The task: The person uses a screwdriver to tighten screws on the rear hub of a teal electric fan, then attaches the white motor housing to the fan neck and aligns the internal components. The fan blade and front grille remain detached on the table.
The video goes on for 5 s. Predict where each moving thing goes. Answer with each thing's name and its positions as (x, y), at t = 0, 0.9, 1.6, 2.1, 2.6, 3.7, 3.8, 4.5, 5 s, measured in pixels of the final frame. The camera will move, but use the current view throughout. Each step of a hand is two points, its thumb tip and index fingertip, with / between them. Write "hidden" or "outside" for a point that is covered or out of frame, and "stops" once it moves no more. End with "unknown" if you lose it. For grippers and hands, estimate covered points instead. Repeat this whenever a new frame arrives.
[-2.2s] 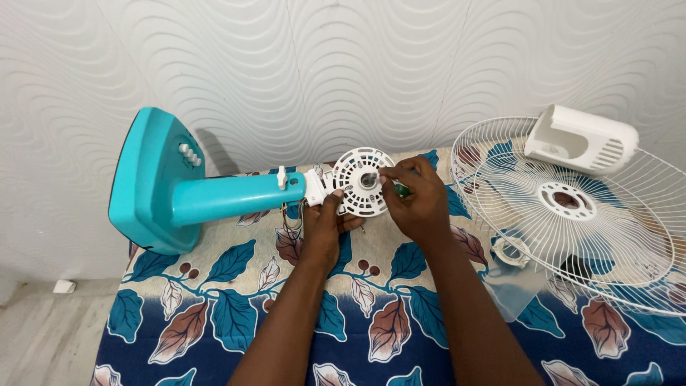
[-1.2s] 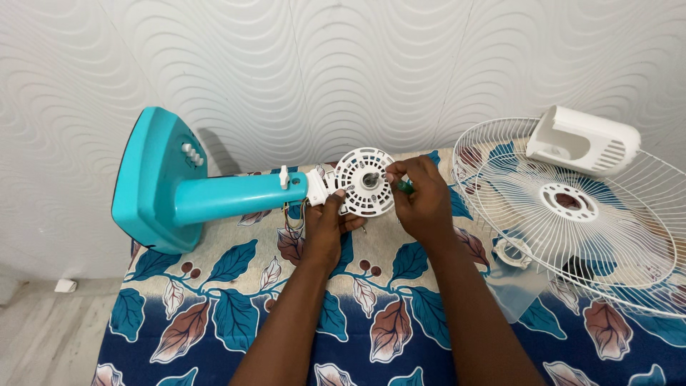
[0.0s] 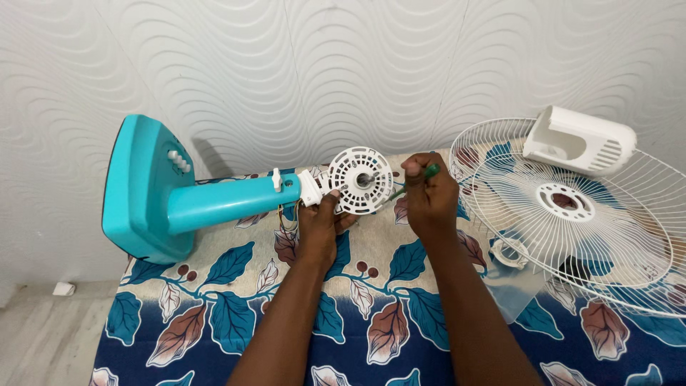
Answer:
green-handled screwdriver: (415, 181) (405, 176) (400, 175) (397, 173) (394, 172) (400, 177) stops
right hand: (410, 165)/(407, 170) (388, 175)/(403, 171) (385, 178)/(400, 161) (387, 175)/(396, 144) (383, 174)/(391, 143) (385, 174)/(396, 173) (387, 175)/(400, 172) (389, 173)/(403, 183) (383, 173)/(398, 174)

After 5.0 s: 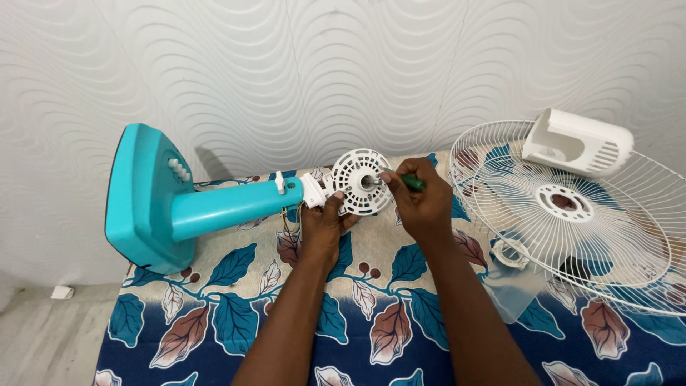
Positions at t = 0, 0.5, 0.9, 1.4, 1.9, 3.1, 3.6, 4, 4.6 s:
green-handled screwdriver: (405, 180) (408, 170) (404, 173) (400, 175) (399, 190) (411, 180) (406, 172) (377, 184) (373, 186)
right hand: (385, 174)/(399, 174) (402, 173)/(407, 167) (397, 178)/(402, 169) (394, 183)/(396, 170) (384, 175)/(400, 194) (396, 171)/(411, 187) (392, 171)/(396, 168) (370, 187)/(379, 176) (363, 187)/(373, 177)

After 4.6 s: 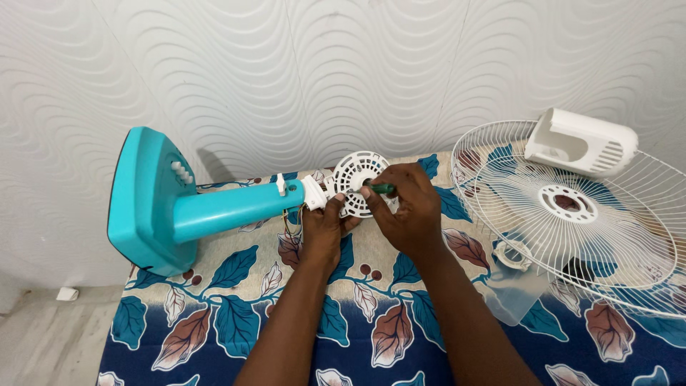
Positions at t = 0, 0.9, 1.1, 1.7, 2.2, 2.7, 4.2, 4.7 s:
green-handled screwdriver: (374, 189) (364, 190) (363, 188) (358, 192) (365, 187) (361, 188) (405, 171) (400, 170)
right hand: (363, 190)/(374, 180) (357, 196)/(363, 170) (364, 192)/(365, 164) (354, 190)/(355, 168) (364, 189)/(368, 159) (363, 194)/(365, 163) (400, 171)/(417, 141) (393, 174)/(412, 141)

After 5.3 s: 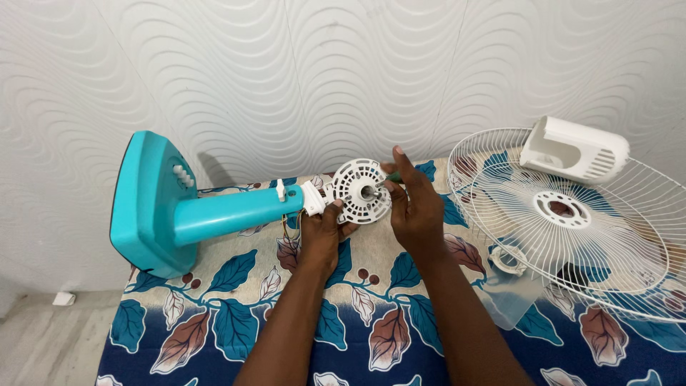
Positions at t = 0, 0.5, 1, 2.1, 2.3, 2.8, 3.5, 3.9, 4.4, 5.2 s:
green-handled screwdriver: (392, 177) (398, 182) (395, 182) (418, 186) hidden hidden hidden hidden hidden hidden
left hand: (339, 200)/(339, 193) (338, 201)/(339, 191) (339, 201)/(340, 193) (339, 202)/(343, 194) (339, 202)/(343, 194) (335, 196)/(340, 193) (340, 201)/(340, 197) (351, 205)/(349, 225) (351, 210)/(337, 230) (401, 180)/(391, 188)
right hand: (387, 183)/(396, 151) (382, 181)/(398, 176) (385, 185)/(396, 159) (398, 195)/(408, 167) (371, 222)/(379, 174) (357, 215)/(374, 183) (397, 205)/(401, 219) (401, 203)/(399, 208) (395, 199)/(396, 206) (403, 195)/(401, 205)

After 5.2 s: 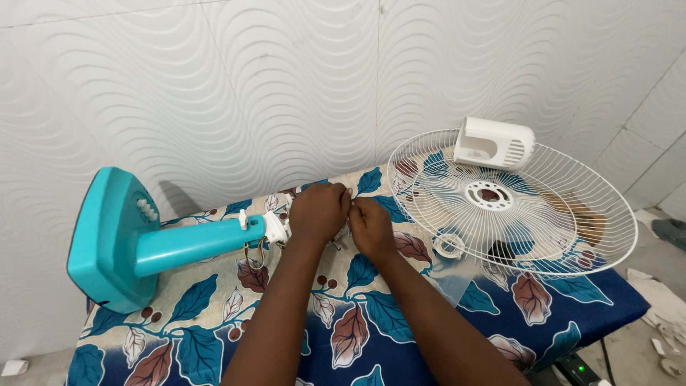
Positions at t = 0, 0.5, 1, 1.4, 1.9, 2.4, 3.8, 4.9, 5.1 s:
white motor housing: (494, 144) (494, 144) (496, 140) (494, 142) (499, 143) (470, 139) (354, 166) (350, 170) (349, 171)
left hand: (348, 191)/(341, 199) (350, 194)/(344, 197) (349, 196)/(344, 196) (349, 197)/(344, 196) (349, 198)/(342, 200) (347, 200)/(343, 198) (299, 179)/(299, 169) (282, 209)/(275, 215) (284, 210)/(278, 217)
right hand: (352, 204)/(353, 214) (411, 140)/(417, 139) (466, 172)/(481, 131) (472, 168)/(478, 129) (460, 168)/(466, 146) (452, 140)/(465, 134) (354, 204)/(358, 187) (350, 205)/(368, 175) (345, 204)/(372, 178)

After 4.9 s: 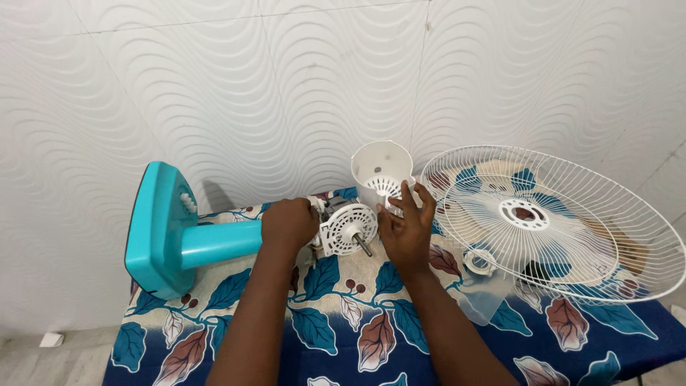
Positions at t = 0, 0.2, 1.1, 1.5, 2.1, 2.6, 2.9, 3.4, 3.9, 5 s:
white motor housing: (383, 176) (382, 176) (383, 179) (384, 180) (383, 166) (366, 173) (366, 168) (352, 161) (337, 164) (374, 159)
left hand: (313, 209)/(305, 215) (314, 210)/(308, 217) (336, 262)/(316, 228) (338, 257)/(323, 229) (338, 260)/(333, 234) stops
right hand: (381, 211)/(401, 183) (376, 208)/(405, 185) (378, 208)/(400, 202) (380, 206)/(399, 204) (388, 200)/(388, 195) (387, 199)/(400, 185) (380, 200)/(394, 188) (374, 192)/(369, 198) (368, 182)/(361, 189) (377, 206)/(407, 176)

